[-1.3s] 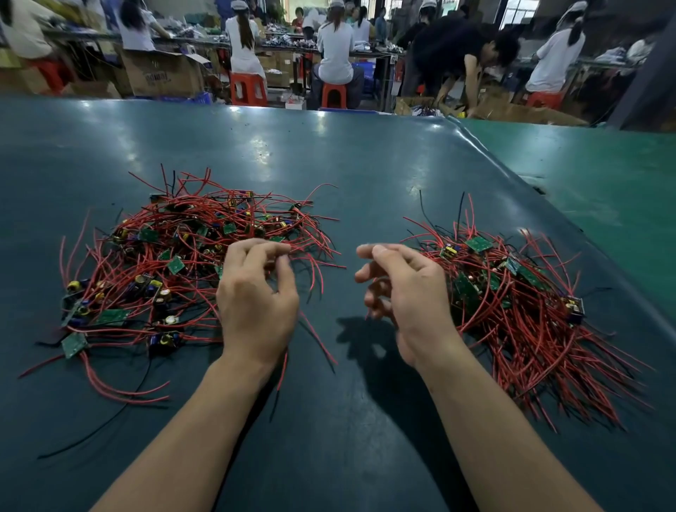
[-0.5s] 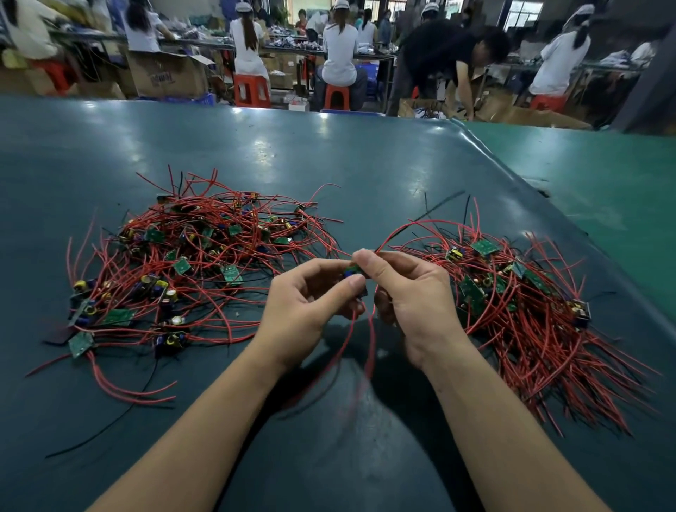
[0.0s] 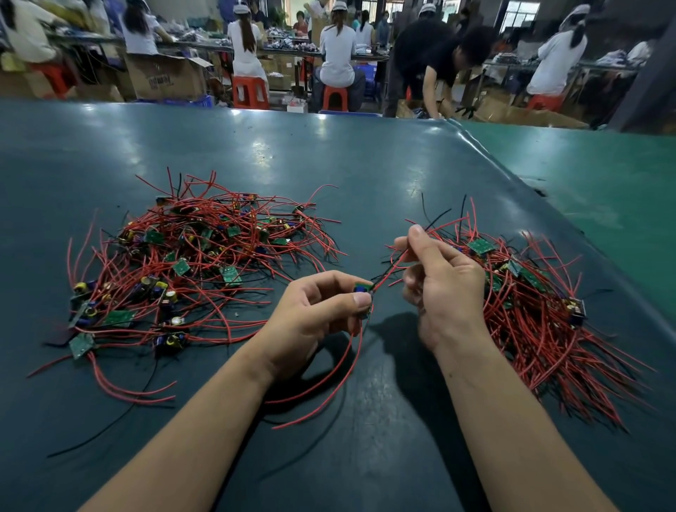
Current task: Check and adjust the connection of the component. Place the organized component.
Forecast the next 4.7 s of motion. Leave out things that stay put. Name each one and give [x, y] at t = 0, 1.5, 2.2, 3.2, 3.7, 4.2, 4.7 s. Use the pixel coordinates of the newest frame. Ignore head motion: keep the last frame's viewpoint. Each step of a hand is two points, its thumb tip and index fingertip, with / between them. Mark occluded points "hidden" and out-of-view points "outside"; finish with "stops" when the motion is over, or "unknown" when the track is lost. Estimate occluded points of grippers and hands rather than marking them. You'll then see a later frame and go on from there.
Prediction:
small green circuit board with red and black wires: [362, 296] [346, 261] [340, 265] [352, 281] [304, 256] [345, 303] [276, 250]
left hand: [366, 305]/[373, 298] [348, 285]/[336, 261] [350, 277]/[339, 263] [353, 290]/[347, 278] [293, 237]/[300, 256] [364, 286]/[363, 305] [296, 236]/[305, 253]
right hand: [408, 229]/[396, 246] [364, 244]/[349, 248] [383, 241]/[371, 248] [399, 232]/[385, 246] [322, 284]/[316, 308] [370, 246]/[360, 261] [444, 223]/[406, 245]

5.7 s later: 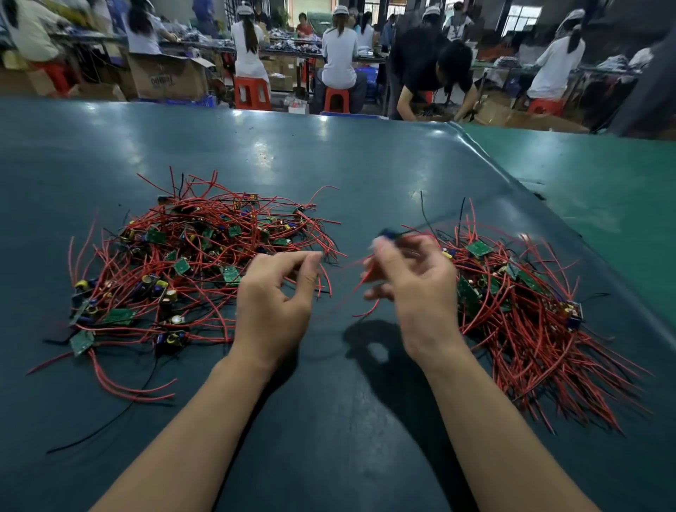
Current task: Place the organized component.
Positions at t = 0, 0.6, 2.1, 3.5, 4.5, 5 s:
small green circuit board with red and black wires: [389, 238] [505, 268] stops
small green circuit board with red and black wires: hidden hidden [336, 271] [339, 279] [334, 313] [311, 258]
left hand: [313, 256]/[321, 255] [236, 271]/[241, 257] [363, 282]/[367, 310] [347, 279]/[351, 287] [340, 307]/[352, 322] [305, 246]/[333, 249]
right hand: [378, 242]/[384, 243] [394, 240]/[378, 256] [344, 261]/[341, 243] [343, 267]/[333, 274] [403, 238]/[399, 251] [341, 266]/[346, 254]

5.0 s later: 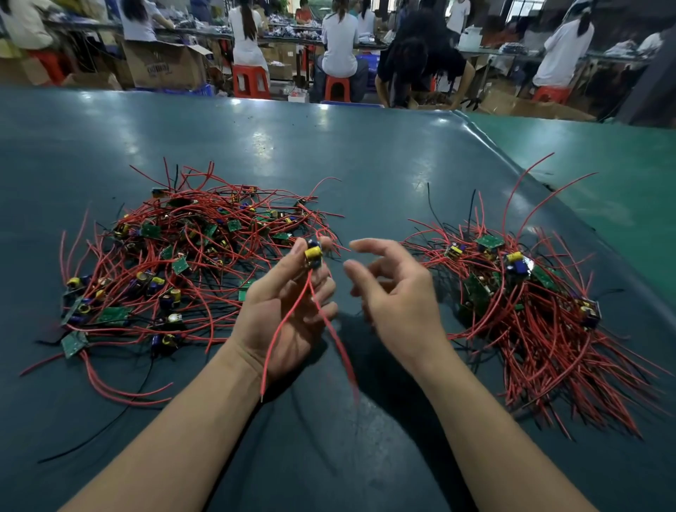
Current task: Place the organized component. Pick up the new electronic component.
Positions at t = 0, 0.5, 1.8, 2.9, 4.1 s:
small green circuit board with red and black wires: [314, 253] [337, 252] [339, 282] [362, 253] [472, 259]
left hand: [307, 240]/[337, 243] [341, 251]/[344, 261] [343, 287]/[335, 282] [314, 231]/[339, 262] [190, 274]/[169, 259]
right hand: [346, 261]/[351, 248] [334, 275]/[346, 232] [416, 231]/[406, 248] [347, 256]/[351, 278] [355, 262]/[348, 286]

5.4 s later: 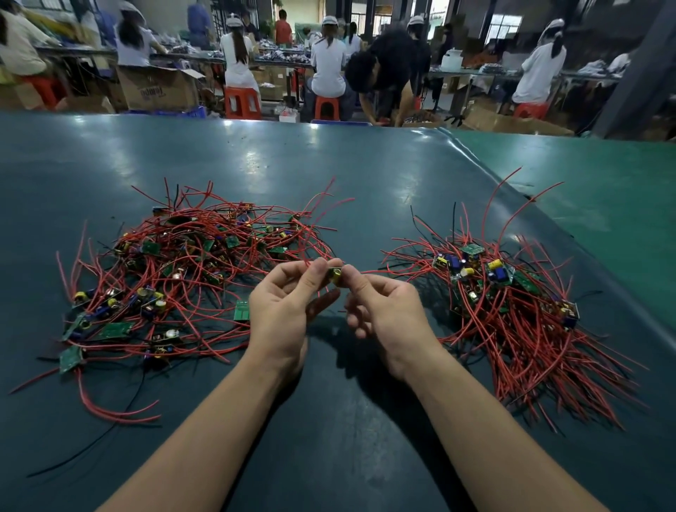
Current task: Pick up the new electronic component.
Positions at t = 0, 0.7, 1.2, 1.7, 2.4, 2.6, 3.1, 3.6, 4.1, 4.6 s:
small green circuit board with red and black wires: [335, 274] [355, 277] [349, 283] [336, 283] [343, 290] [343, 294] [321, 289] [298, 289] [330, 316] [340, 318]
left hand: [319, 261]/[309, 268] [342, 278]/[341, 278] [355, 284]/[351, 279] [350, 289]/[340, 285] [345, 294]/[345, 290] [347, 298]/[343, 295] [325, 283]/[320, 292] [290, 249]/[312, 277] [347, 282]/[354, 320] [348, 291]/[356, 319]
right hand: [341, 267]/[336, 288] [362, 255]/[366, 272] [366, 255]/[372, 272] [397, 246]/[406, 263] [373, 252]/[364, 262] [384, 248]/[376, 257] [423, 246]/[409, 247] [389, 243]/[367, 266] [345, 272]/[340, 291] [343, 276]/[335, 290]

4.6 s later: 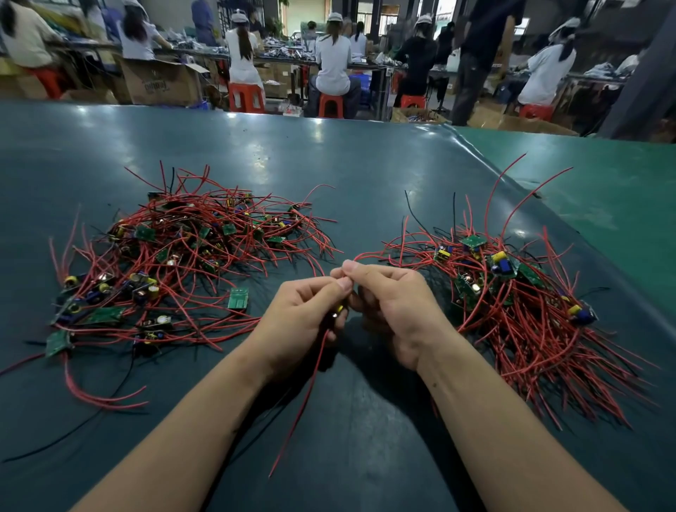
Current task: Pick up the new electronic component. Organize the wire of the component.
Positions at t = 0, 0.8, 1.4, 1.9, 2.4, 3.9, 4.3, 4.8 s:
small green circuit board with red and black wires: [338, 308] [327, 327] [311, 240] [410, 241] [500, 243] stops
small green circuit board with red and black wires: [238, 299] [238, 299] [238, 299] [238, 299] [238, 299] [339, 272] [337, 263] [338, 271]
left hand: [347, 278]/[354, 308] [353, 302]/[349, 338] [313, 223]/[339, 236] unknown
right hand: [342, 263]/[333, 278] [383, 256]/[376, 255] [336, 262]/[343, 298] unknown

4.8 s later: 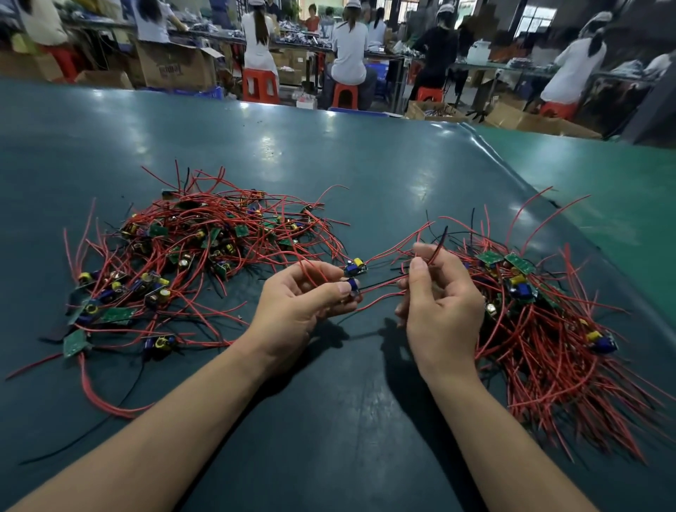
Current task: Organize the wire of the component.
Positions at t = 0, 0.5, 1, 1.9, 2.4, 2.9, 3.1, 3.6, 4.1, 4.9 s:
small green circuit board with red and black wires: [350, 287] [348, 286] [335, 273] [333, 273] [368, 275] [356, 289] [353, 290] [351, 284] [358, 290] [360, 299]
left hand: [348, 289]/[340, 276] [344, 290]/[335, 281] [334, 282]/[326, 274] [328, 272]/[331, 262] [370, 306]/[353, 260] [355, 298]/[358, 273] [350, 294]/[349, 273] [348, 292]/[345, 270] [357, 299]/[351, 280] [359, 306]/[353, 289]
right hand: [420, 257]/[412, 252] [459, 251]/[449, 250] [417, 251]/[407, 258] [369, 280]/[371, 262] [361, 272]/[373, 266] [359, 274]/[353, 262] [373, 271]/[363, 271] [366, 277]/[362, 291] [402, 258]/[391, 267] [458, 242]/[439, 255]

